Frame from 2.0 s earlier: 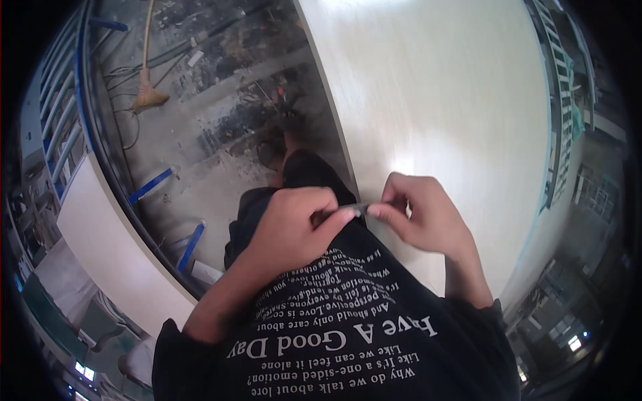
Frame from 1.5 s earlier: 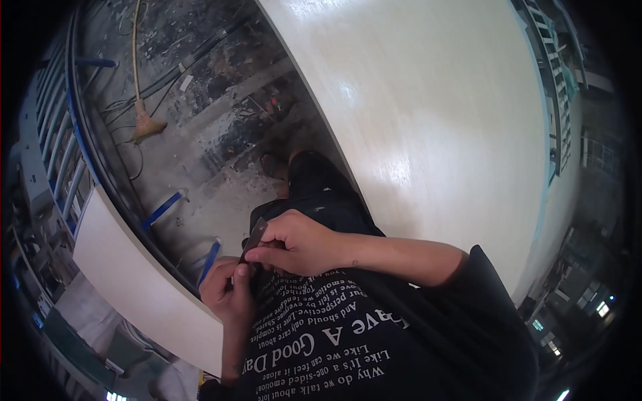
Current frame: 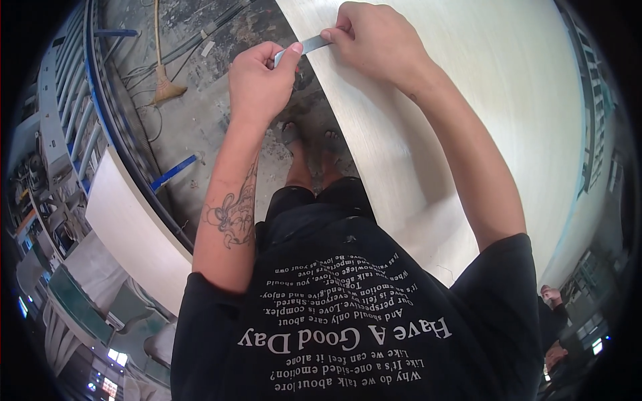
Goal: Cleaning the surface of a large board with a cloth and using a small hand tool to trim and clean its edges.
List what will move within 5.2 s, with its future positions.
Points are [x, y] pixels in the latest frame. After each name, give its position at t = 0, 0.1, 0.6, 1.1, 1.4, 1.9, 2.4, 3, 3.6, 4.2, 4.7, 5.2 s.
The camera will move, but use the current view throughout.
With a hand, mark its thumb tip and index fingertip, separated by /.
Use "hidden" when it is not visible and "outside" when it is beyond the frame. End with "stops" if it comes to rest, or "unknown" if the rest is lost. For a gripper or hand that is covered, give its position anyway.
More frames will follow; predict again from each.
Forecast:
silver utility knife blade: [306, 46] [307, 47] [311, 55] [313, 63] [316, 67] [318, 74] [321, 80] [324, 87] [326, 94] [330, 103] [334, 110] [337, 119]
left hand: [300, 48]/[288, 70] [299, 48]/[287, 70] [304, 55]/[290, 77] [306, 63]/[291, 86] [307, 66]/[293, 89] [310, 74]/[296, 96] [313, 80]/[297, 101] [317, 89]/[302, 109] [319, 95]/[304, 113] [324, 104]/[308, 120] [326, 112]/[310, 127] [329, 121]/[314, 137]
right hand: [332, 32]/[351, 34] [333, 34]/[352, 36] [335, 44]/[355, 46] [335, 52]/[356, 52] [337, 56]/[358, 56] [340, 63]/[360, 62] [343, 70]/[364, 68] [346, 77]/[367, 76] [349, 85]/[370, 84] [355, 94]/[374, 94] [358, 102]/[376, 102] [361, 111]/[380, 111]

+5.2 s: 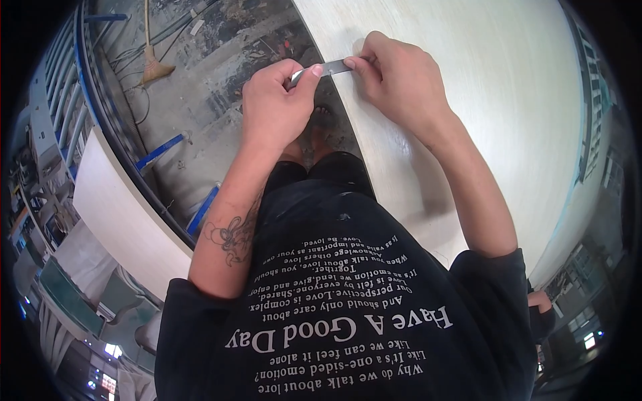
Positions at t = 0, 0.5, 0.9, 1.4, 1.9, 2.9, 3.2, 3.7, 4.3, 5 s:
silver utility knife blade: [325, 69] [328, 78] [331, 85] [335, 94] [339, 109] [198, 175] [195, 109] [208, 88] [267, 87] [307, 98]

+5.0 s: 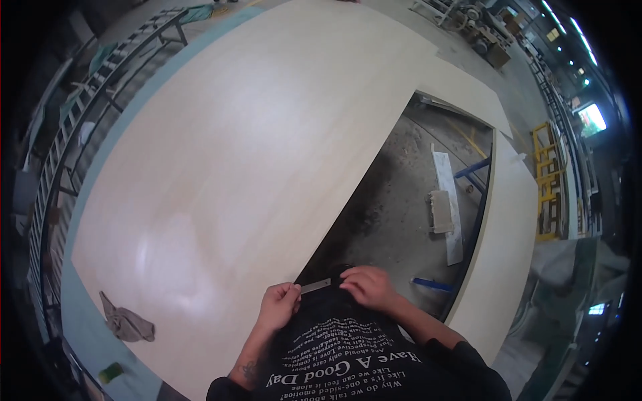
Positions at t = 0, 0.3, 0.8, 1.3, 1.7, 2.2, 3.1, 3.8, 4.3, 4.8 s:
silver utility knife blade: [309, 288] [302, 254] [312, 256] [320, 285] [319, 269] [293, 282] [291, 275] [294, 270] [296, 268] [300, 264]
left hand: [298, 286]/[298, 302] [296, 268]/[299, 273] [304, 271]/[309, 274] [310, 293]/[309, 299] [320, 276]/[322, 293] [297, 284]/[316, 298] [293, 281]/[315, 280] [297, 274]/[317, 274] [298, 272]/[318, 272] [301, 268]/[321, 269]
right hand: [342, 287]/[347, 281] [352, 254]/[353, 251] [354, 254]/[352, 246] [334, 270]/[331, 271] [319, 253]/[325, 249] [282, 275]/[281, 262] [281, 265]/[275, 252] [284, 261]/[279, 248] [286, 258]/[281, 247] [290, 254]/[285, 242]

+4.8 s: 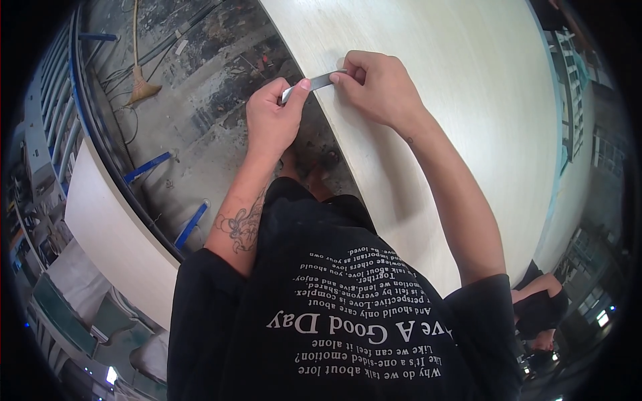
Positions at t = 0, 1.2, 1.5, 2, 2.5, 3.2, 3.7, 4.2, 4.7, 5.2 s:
silver utility knife blade: [313, 83] [319, 93] [321, 95] [324, 101] [327, 108] [330, 117] [332, 123] [336, 130] [341, 159] [254, 253]
right hand: [336, 78]/[354, 82] [343, 88]/[360, 92] [344, 89]/[360, 93] [347, 96]/[364, 100] [349, 105]/[366, 109] [353, 114]/[369, 117] [356, 120]/[372, 123] [359, 127]/[376, 131] [367, 151]/[383, 156] [260, 267]/[262, 264]

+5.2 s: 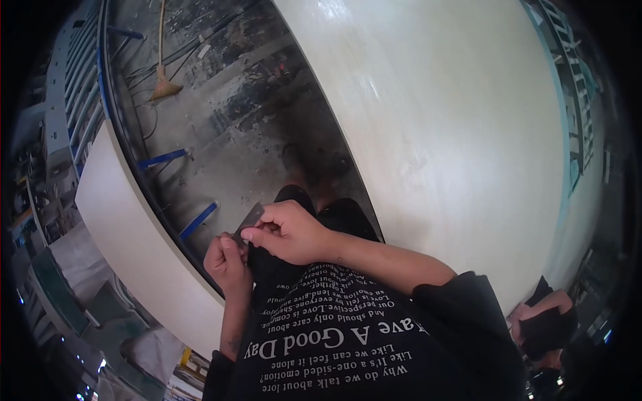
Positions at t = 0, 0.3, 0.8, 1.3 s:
silver utility knife blade: [247, 224] [253, 151] [265, 87] [324, 87]
left hand: [227, 234]/[238, 251] [228, 163]/[238, 186] [242, 93]/[254, 123] [309, 84]/[302, 109]
right hand: [250, 235]/[253, 234] [308, 186]/[303, 177] [315, 155]/[307, 137] [346, 77]/[343, 77]

